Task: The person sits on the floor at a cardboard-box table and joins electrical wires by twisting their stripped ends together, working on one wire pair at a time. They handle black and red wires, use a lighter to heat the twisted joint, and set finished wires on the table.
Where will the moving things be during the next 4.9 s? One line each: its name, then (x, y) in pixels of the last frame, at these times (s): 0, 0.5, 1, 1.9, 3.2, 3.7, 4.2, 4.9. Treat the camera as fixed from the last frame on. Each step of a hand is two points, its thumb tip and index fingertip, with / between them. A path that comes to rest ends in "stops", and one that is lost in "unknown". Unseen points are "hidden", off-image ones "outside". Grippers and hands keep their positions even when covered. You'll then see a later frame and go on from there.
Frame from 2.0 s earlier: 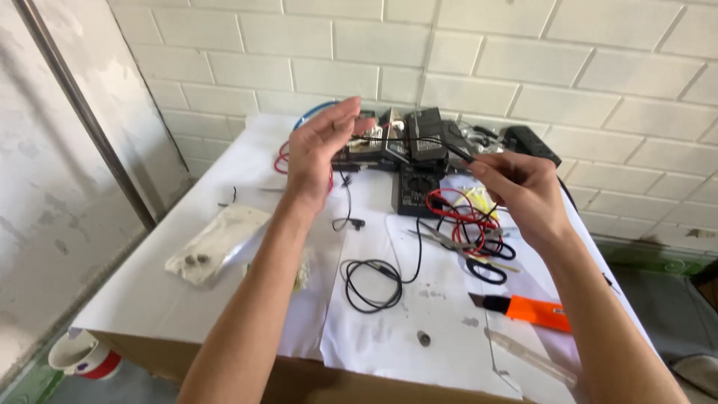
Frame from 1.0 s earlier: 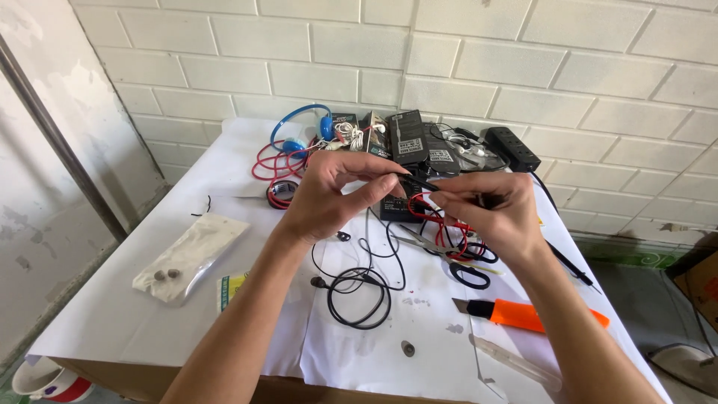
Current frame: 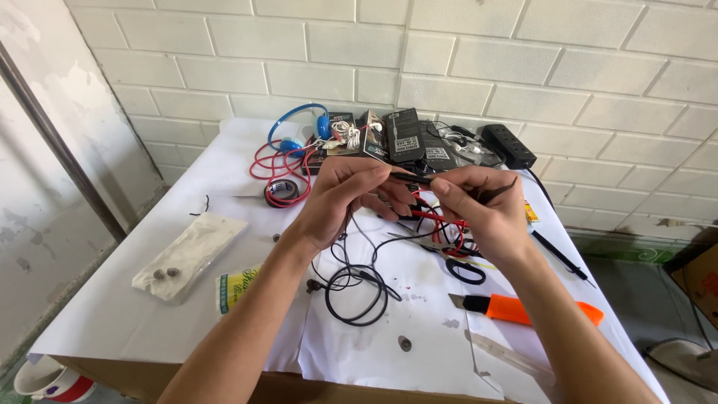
black wired earphones: (375, 247) (379, 251) (379, 249) (386, 251) (396, 252) (388, 249) (390, 247) (393, 246)
metal tweezers: (485, 193) (500, 189) (492, 192) (461, 211) (446, 203) (458, 190) (473, 175) (455, 179)
left hand: (383, 171)/(406, 177) (384, 183)/(398, 176) (404, 190)/(408, 174) (404, 183)/(408, 163) (408, 184)/(406, 172) (398, 170)/(396, 153) (400, 170)/(403, 153) (407, 175)/(410, 157)
right hand: (436, 185)/(426, 188) (445, 191)/(444, 178) (432, 199)/(435, 188) (434, 189)/(430, 188) (423, 200)/(420, 190) (468, 155)/(454, 160) (460, 172)/(448, 149) (449, 180)/(445, 169)

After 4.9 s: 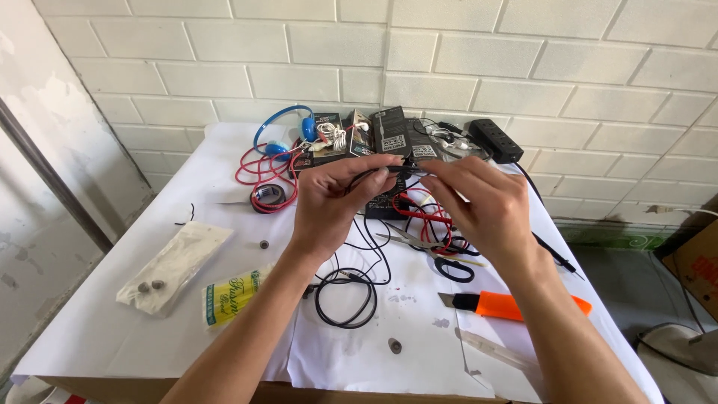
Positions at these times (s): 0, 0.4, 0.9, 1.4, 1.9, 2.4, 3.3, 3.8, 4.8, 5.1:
black wired earphones: (376, 247) (377, 248) (379, 249) (382, 250) (368, 251) (362, 259) (369, 257) (373, 257) (372, 273) (370, 268)
metal tweezers: (435, 176) (420, 176) (413, 178) (406, 184) (437, 182) (447, 173) (437, 187) (433, 189) (434, 147) (428, 145)
left hand: (386, 174)/(390, 155) (394, 180)/(397, 159) (394, 181)/(402, 163) (391, 178)/(399, 158) (402, 182)/(397, 162) (395, 179)/(400, 176) (387, 210)/(398, 212) (392, 202)/(401, 205) (398, 178)/(398, 163) (396, 182)/(404, 171)
right hand: (429, 177)/(424, 166) (426, 177)/(421, 173) (422, 180)/(417, 178) (419, 182)/(413, 182) (408, 190)/(411, 184) (427, 170)/(418, 166) (412, 193)/(417, 210) (413, 192)/(415, 206) (445, 154)/(428, 174) (461, 147)/(424, 158)

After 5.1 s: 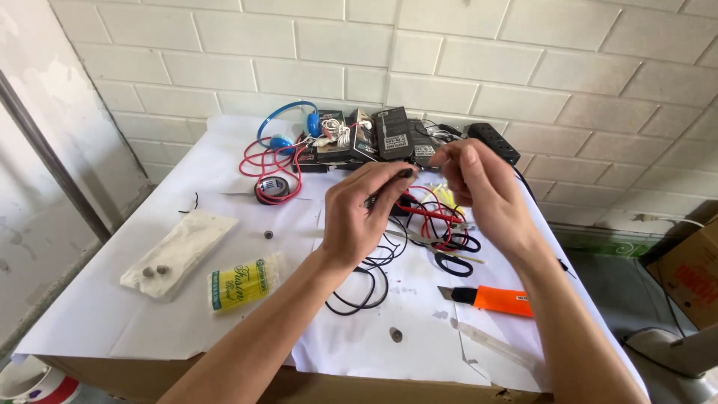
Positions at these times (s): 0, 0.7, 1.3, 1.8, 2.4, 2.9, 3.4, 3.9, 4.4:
metal tweezers: (438, 144) (443, 186) (452, 185) (456, 186) (447, 194) (450, 198) (448, 202) (433, 181) (436, 174)
left hand: (407, 177)/(415, 167) (410, 188)/(421, 174) (420, 190)/(420, 181) (416, 181)/(421, 172) (390, 165)/(397, 164) (397, 172)/(399, 166) (402, 170)/(397, 165) (399, 164)/(393, 157) (413, 180)/(420, 176)
right hand: (469, 146)/(432, 156) (437, 191)/(432, 175) (439, 183)/(434, 167) (438, 183)/(433, 166) (433, 192)/(429, 178) (437, 188)/(427, 178) (426, 188)/(419, 182) (410, 182)/(405, 195) (421, 171)/(417, 190)

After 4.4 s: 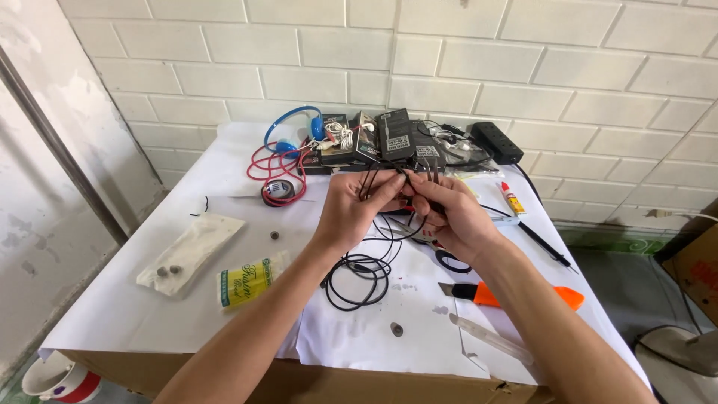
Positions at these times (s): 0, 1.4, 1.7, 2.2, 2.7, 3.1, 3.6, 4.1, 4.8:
metal tweezers: (431, 175) (440, 189) (446, 186) (454, 190) (453, 156) (444, 154) (413, 176) stops
left hand: (408, 181)/(414, 177) (402, 172)/(402, 165) (385, 161)/(387, 151) (384, 159)/(400, 200) (380, 163)/(400, 181) (379, 162)/(397, 170) (372, 158)/(382, 190) (375, 159)/(382, 194) (377, 164)/(385, 195)
right hand: (416, 173)/(413, 190) (404, 191)/(406, 184) (413, 184)/(410, 183) (420, 188)/(420, 176) (458, 158)/(448, 139) (458, 162)/(435, 140) (410, 194)/(410, 172) (419, 187)/(424, 172) (417, 191)/(421, 175)

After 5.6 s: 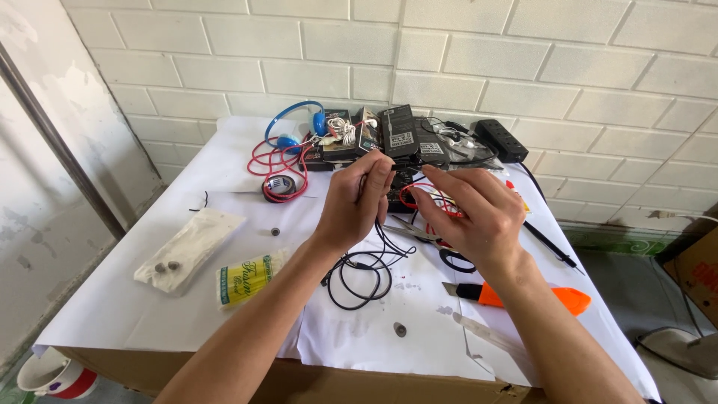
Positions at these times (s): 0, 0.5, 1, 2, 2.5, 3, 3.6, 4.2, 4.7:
black wired earphones: (379, 251) (382, 251) (377, 251) (381, 248) (373, 251) (376, 251) (374, 252) (374, 236) (376, 249)
metal tweezers: (417, 174) (419, 171) (421, 177) (427, 177) (428, 170) (452, 177) (440, 190) (443, 192) (431, 196)
left hand: (384, 159)/(392, 191) (382, 163)/(394, 191) (387, 164)/(391, 196) (392, 168)/(401, 185) (386, 158)/(394, 165) (401, 171)/(408, 164) (406, 178)/(401, 154) (404, 191)/(402, 163) (403, 193)/(399, 168)
right hand: (423, 186)/(428, 170) (422, 187)/(427, 170) (425, 188)/(426, 177) (418, 197)/(420, 183) (423, 191)/(430, 169) (417, 186)/(427, 175) (406, 197)/(409, 195) (407, 196)/(409, 193) (415, 200)/(415, 196)

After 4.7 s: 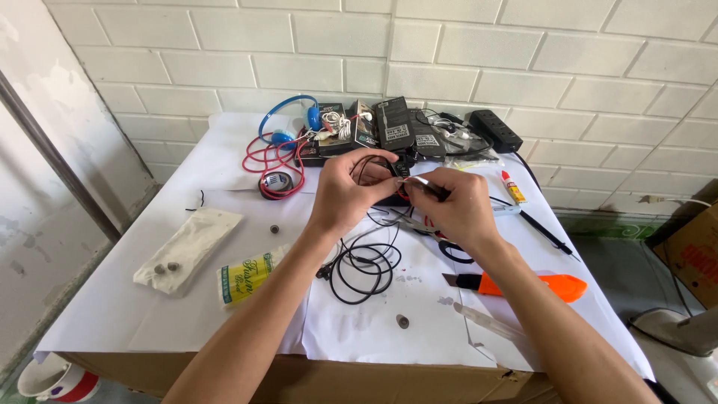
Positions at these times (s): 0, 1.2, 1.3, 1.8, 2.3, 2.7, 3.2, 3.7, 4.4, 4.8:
metal tweezers: (429, 187) (437, 187) (446, 189) (446, 182) (448, 184) (455, 181) (455, 180) (457, 181) (460, 181) (452, 186)
left hand: (400, 185)/(395, 160) (402, 180)/(396, 169) (393, 166)/(391, 137) (399, 179)/(403, 172) (403, 183)/(406, 172) (405, 180)/(411, 171) (401, 178)/(408, 169) (404, 184)/(405, 172) (401, 170)/(401, 192) (407, 177)/(406, 195)
right hand: (412, 192)/(412, 188) (419, 184)/(419, 168) (427, 177)/(430, 164) (414, 188)/(417, 171) (417, 190)/(423, 173) (416, 186)/(421, 180) (417, 192)/(420, 173) (420, 192)/(425, 176) (423, 186)/(425, 187) (415, 196)/(418, 201)

